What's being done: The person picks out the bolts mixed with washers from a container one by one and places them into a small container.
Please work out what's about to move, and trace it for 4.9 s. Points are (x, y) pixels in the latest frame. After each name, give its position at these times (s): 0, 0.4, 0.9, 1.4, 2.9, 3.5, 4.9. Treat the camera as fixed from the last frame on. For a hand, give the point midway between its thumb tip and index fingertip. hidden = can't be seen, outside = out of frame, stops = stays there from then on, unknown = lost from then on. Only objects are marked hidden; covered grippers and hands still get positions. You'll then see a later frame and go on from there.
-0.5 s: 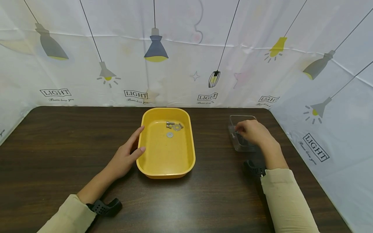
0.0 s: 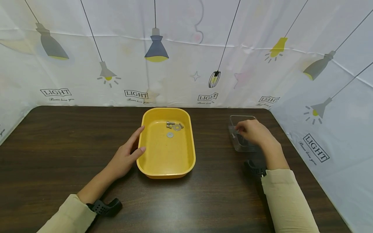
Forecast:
small silver bolt: (170, 127) (170, 127) (170, 127) (170, 127) hidden (166, 126) (166, 120)
right hand: (241, 130) (241, 126) (239, 122) (227, 124) (170, 126) (170, 127) (169, 121)

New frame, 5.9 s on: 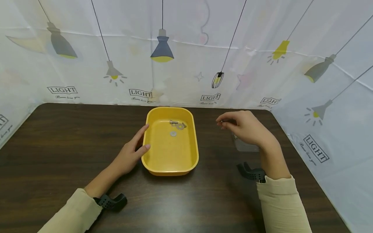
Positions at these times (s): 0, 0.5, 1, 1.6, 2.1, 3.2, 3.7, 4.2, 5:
small silver bolt: (220, 124) (234, 122) (239, 125) (242, 128) (242, 130) (239, 130) stops
right hand: (223, 124) (237, 121) (242, 124) (244, 128) (244, 129) (241, 130) stops

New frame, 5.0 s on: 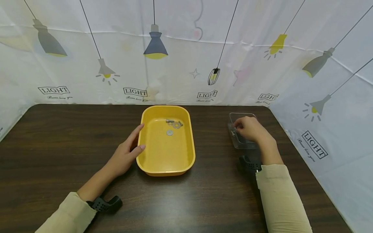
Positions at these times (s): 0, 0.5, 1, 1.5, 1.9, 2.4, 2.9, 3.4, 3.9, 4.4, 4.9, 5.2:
small silver bolt: (170, 120) (170, 120) (170, 120) (170, 120) (170, 120) (170, 120) (170, 120) (170, 120) (170, 120) (167, 122) (165, 123) (163, 124)
right hand: (238, 128) (240, 126) (240, 127) (239, 128) (239, 127) (235, 120) (211, 116) (177, 113) (171, 118) (171, 122) (168, 125) (167, 126)

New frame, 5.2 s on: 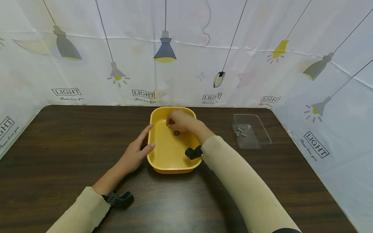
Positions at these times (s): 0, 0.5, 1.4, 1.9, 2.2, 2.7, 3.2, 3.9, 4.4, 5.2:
small silver bolt: (170, 124) (171, 117) (208, 120) (220, 120) (226, 117) (237, 116) (239, 119) (239, 122) (240, 123) (239, 126)
right hand: (174, 126) (175, 119) (211, 122) (223, 121) (229, 118) (241, 117) (242, 119) (243, 123) (243, 123) (242, 126)

